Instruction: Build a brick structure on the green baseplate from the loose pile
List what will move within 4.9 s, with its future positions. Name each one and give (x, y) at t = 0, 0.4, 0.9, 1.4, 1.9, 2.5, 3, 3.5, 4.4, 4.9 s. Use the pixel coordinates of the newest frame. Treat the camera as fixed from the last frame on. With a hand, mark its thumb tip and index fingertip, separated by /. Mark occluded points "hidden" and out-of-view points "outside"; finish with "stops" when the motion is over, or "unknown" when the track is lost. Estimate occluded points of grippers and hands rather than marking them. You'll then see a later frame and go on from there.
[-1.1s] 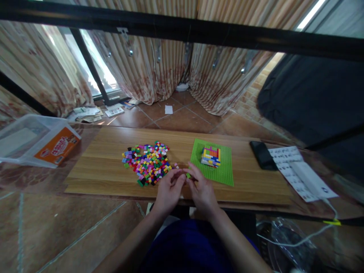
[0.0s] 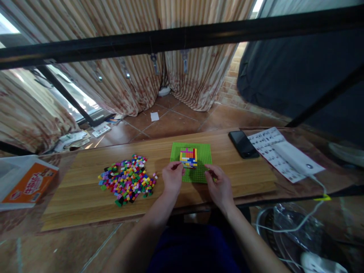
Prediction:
small light pink brick: (155, 174) (155, 174) (155, 174) (155, 174) (155, 174) (155, 174) (155, 174) (154, 176) (182, 172) (182, 172)
left hand: (184, 164)/(183, 163) (184, 163)/(183, 163) (181, 166)/(182, 164) (181, 167)/(186, 165) (181, 167)/(187, 164) (171, 173)/(174, 162) (139, 198)/(120, 185) (146, 193)/(123, 179) (137, 186)/(126, 176) (137, 185)/(127, 177)
right hand: (207, 172)/(203, 166) (206, 170)/(201, 166) (207, 173)/(201, 170) (209, 173)/(204, 169) (206, 171)/(201, 167) (199, 181)/(193, 180) (185, 190)/(178, 189) (156, 178)/(156, 181) (184, 174)/(180, 174) (183, 173)/(182, 174)

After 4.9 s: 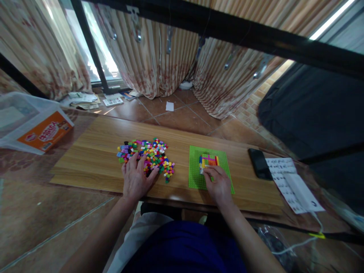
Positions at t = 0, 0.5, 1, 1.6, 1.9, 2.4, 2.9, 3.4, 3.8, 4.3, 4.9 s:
left hand: (156, 168)/(146, 156) (156, 168)/(146, 156) (156, 168)/(146, 157) (156, 168)/(146, 157) (155, 168)/(146, 157) (132, 160)/(125, 152) (130, 157)/(129, 147) (125, 155)/(125, 149) stops
right hand: (205, 172)/(202, 172) (205, 173)/(201, 172) (211, 174)/(208, 168) (203, 152)/(205, 145) (197, 156)/(200, 148) (183, 158)/(181, 154) (163, 162)/(161, 159) (152, 155)/(150, 156) (151, 158)/(148, 159) (145, 158)/(142, 160) (147, 165)/(146, 163)

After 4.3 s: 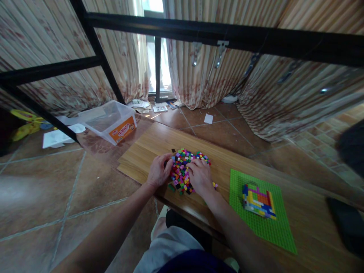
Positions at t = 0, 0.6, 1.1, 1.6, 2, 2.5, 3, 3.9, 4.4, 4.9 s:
pink brick piece: hidden hidden hidden hidden hidden (195, 175) (202, 188) (204, 191) (201, 187) (199, 189)
left hand: (172, 161)/(173, 157) (172, 160)/(172, 157) (172, 160)/(172, 156) (172, 160)/(172, 157) (172, 160)/(172, 157) (169, 163)/(167, 156) (203, 191)/(206, 188) (205, 195)/(206, 191) (206, 194)/(207, 188) (200, 189)/(206, 186)
right hand: (188, 168)/(185, 169) (190, 175)/(188, 173) (187, 177)/(187, 175) (187, 175)/(186, 176) (188, 178)/(187, 176) (194, 178)/(194, 173) (204, 195)/(203, 183) (213, 185)/(205, 189) (204, 185)/(200, 187) (201, 185)/(199, 183)

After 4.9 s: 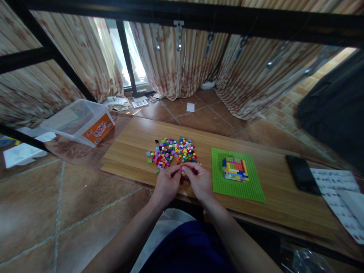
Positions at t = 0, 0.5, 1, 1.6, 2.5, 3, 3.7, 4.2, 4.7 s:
pink brick piece: (183, 171) (183, 166) (185, 165) (186, 165) (187, 165) (185, 162) hidden hidden hidden
left hand: (183, 171)/(189, 167) (183, 170)/(189, 168) (184, 170)/(188, 167) (184, 168)/(187, 167) (184, 163)/(188, 165) (183, 162)/(186, 168) (183, 160)/(184, 166) (185, 162)/(187, 167) (175, 157)/(177, 157)
right hand: (183, 166)/(182, 165) (184, 167)/(183, 169) (186, 166)/(184, 169) (187, 165)/(184, 167) (190, 162)/(188, 165) (185, 163)/(184, 163) (190, 157)/(190, 161) (193, 158)/(191, 160) (182, 154)/(180, 154)

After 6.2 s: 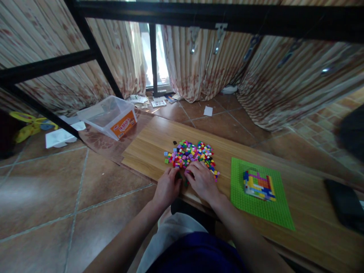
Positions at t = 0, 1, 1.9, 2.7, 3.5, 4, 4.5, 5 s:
left hand: (178, 180)/(181, 171) (190, 175)/(192, 174) (177, 171)/(178, 175) (172, 137)/(175, 140) (176, 133)/(177, 131) (175, 120)/(172, 118) unknown
right hand: (187, 172)/(186, 174) (196, 193)/(192, 189) (176, 187)/(170, 176) (202, 195)/(196, 193) (209, 199)/(204, 199) (210, 200)/(204, 201) (210, 200)/(204, 201) (209, 184)/(203, 182)

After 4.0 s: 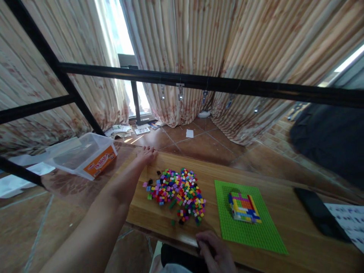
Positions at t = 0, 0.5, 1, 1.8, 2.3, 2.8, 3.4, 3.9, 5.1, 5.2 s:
magenta brick: hidden hidden hidden (183, 182) (208, 198) (236, 224) (279, 225) (267, 217) (237, 193) (236, 194)
right hand: (200, 240)/(195, 242) (201, 240)/(195, 242) (197, 217)/(192, 217) (180, 183)/(179, 182) (212, 202)/(208, 195) (241, 226)/(232, 218) (282, 223)/(279, 219) (270, 222)/(264, 216) (239, 194)/(236, 191) (237, 195)/(234, 192)

